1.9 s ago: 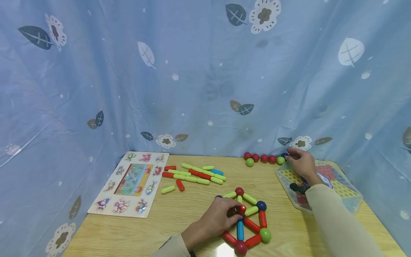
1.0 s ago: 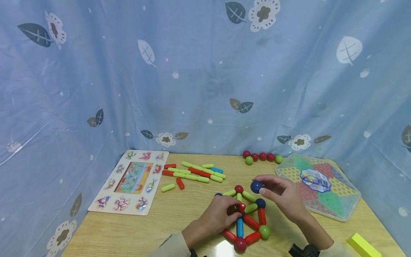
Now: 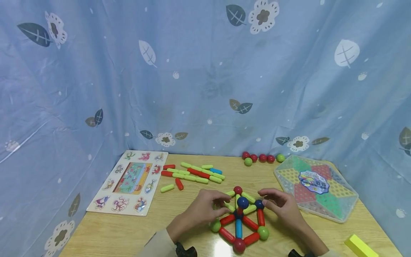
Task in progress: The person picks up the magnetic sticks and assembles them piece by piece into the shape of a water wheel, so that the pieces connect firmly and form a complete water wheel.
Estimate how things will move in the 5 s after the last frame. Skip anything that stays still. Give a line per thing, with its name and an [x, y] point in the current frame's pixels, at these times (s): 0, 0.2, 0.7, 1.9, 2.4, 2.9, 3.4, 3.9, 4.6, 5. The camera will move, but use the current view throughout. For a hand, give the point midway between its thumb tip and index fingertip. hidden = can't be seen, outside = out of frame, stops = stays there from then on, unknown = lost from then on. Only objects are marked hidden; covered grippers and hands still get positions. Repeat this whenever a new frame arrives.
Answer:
yellow-green magnetic stick: [167, 188] [167, 188] [167, 188] [215, 218] [212, 201] [212, 202] [213, 202] stops
green magnetic ball: [280, 158] [280, 158] [280, 158] [280, 158] [280, 158] [280, 158] [277, 157] [280, 152] [227, 182] [216, 197]
left hand: [231, 207] [204, 200] [166, 187] [221, 225] [217, 207] [217, 208] stops
right hand: [263, 198] [263, 201] [262, 203] [262, 204] [266, 201] [288, 156] [282, 154] [284, 150] [232, 180] [217, 196]

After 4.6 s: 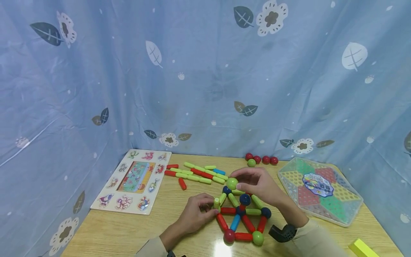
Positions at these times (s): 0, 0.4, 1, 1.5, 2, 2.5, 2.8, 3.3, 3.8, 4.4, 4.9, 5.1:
green magnetic ball: [232, 183] [220, 198] stops
red magnetic stick: [182, 183] [182, 183] [182, 183] [182, 183] [182, 183] [183, 188] [197, 183] [234, 195] [232, 199] stops
left hand: [220, 211] [221, 212] [218, 212] [178, 189] [182, 182] [186, 191] [201, 185] [240, 197] [240, 202] [232, 203] [222, 217] [223, 215]
right hand: [236, 181] [221, 197] [248, 185] [267, 204] [267, 205] [267, 205] [267, 205] [267, 204] [267, 205] [267, 206] [263, 206] [263, 206]

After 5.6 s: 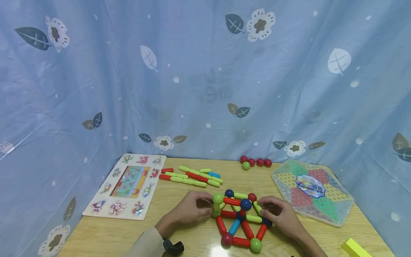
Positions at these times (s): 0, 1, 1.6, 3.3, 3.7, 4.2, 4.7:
dark blue magnetic ball: [246, 205] [246, 205] [246, 205] [240, 212] [243, 212] stops
yellow-green magnetic stick: [216, 207] [217, 207] [217, 207] [225, 195] [231, 194] stops
green magnetic ball: [218, 198] [218, 198] [218, 198] [227, 187] [232, 186] stops
yellow-green magnetic stick: [200, 184] [200, 185] [227, 227] [212, 213] [215, 209] stops
left hand: [216, 206] [204, 189] [229, 230] [215, 222] [219, 218] stops
right hand: [261, 208] [262, 208] [262, 208] [270, 239] [280, 170] [273, 158] [270, 159]

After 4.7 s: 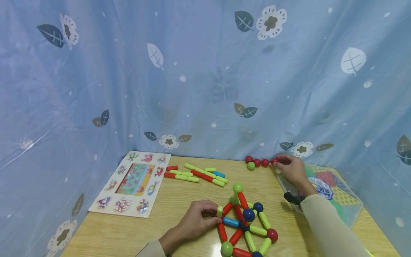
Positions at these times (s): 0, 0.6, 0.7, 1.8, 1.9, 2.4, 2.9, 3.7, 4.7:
red magnetic ball: [274, 162] [242, 180] [231, 189] [220, 206] stops
yellow-green magnetic stick: [193, 179] [193, 179] [193, 179] [193, 179] [193, 179] [194, 179] [197, 181] [229, 195] [231, 194]
left hand: [224, 219] [224, 218] [224, 218] [206, 202] [199, 193] [194, 180] [201, 184] [232, 193] [204, 189]
right hand: [276, 161] [247, 179] [236, 188] [271, 200] [273, 205] [271, 213] stops

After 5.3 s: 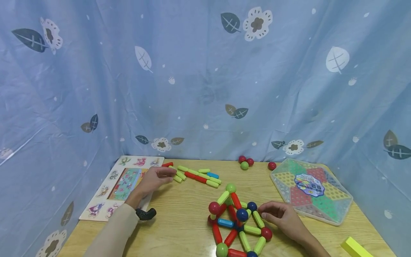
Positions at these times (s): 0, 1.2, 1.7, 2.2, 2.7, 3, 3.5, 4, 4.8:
green magnetic ball: [231, 188] [231, 188] [231, 188] [231, 188] [231, 188] [231, 188] [235, 184] [245, 186] [246, 189]
yellow-green magnetic stick: [213, 216] [213, 216] hidden hidden hidden hidden [215, 205] [220, 197] [220, 198]
red magnetic ball: [214, 208] [214, 208] hidden hidden hidden [213, 206] [215, 196] [220, 188] [221, 189]
yellow-green magnetic stick: [223, 197] [223, 197] [223, 197] [223, 197] [223, 197] [223, 197] [226, 189] [233, 187] [234, 189]
yellow-green magnetic stick: [177, 178] [188, 180] [228, 210] [230, 212] [229, 211] [227, 210] [228, 202] stops
red magnetic stick: [164, 176] [164, 176] [164, 176] [164, 176] [164, 176] [164, 176] [164, 176] [173, 182] [186, 190]
left hand: [175, 177] [192, 181] [236, 213] [237, 217] [232, 214] [215, 209] [217, 211] [192, 192] [190, 191]
right hand: [263, 213] [262, 214] [263, 213] [263, 214] [263, 214] [262, 214] [255, 206] [259, 214] [259, 216]

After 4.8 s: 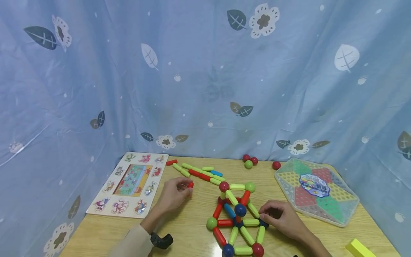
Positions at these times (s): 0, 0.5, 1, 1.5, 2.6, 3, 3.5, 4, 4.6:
green magnetic ball: [250, 188] [250, 188] [257, 191] [261, 193] stops
yellow-green magnetic stick: [223, 196] [223, 196] [229, 191] [233, 190] hidden hidden hidden hidden hidden
red magnetic ball: [224, 186] [224, 186] [230, 182] [236, 181] stops
red magnetic ball: [276, 166] [276, 166] [276, 166] [276, 166] [267, 155] [229, 179] [217, 195] stops
yellow-green magnetic stick: [237, 187] [237, 187] [243, 187] [248, 187] stops
red magnetic stick: [190, 185] [213, 214] [213, 205] [215, 200] stops
left hand: [193, 188] [217, 217] [216, 212] [218, 206] [218, 205] [219, 205] [218, 207] [209, 200] [187, 174]
right hand: [262, 215] [262, 216] [265, 221] [269, 200] [269, 155] [231, 178] [215, 195] [264, 180] [263, 199]

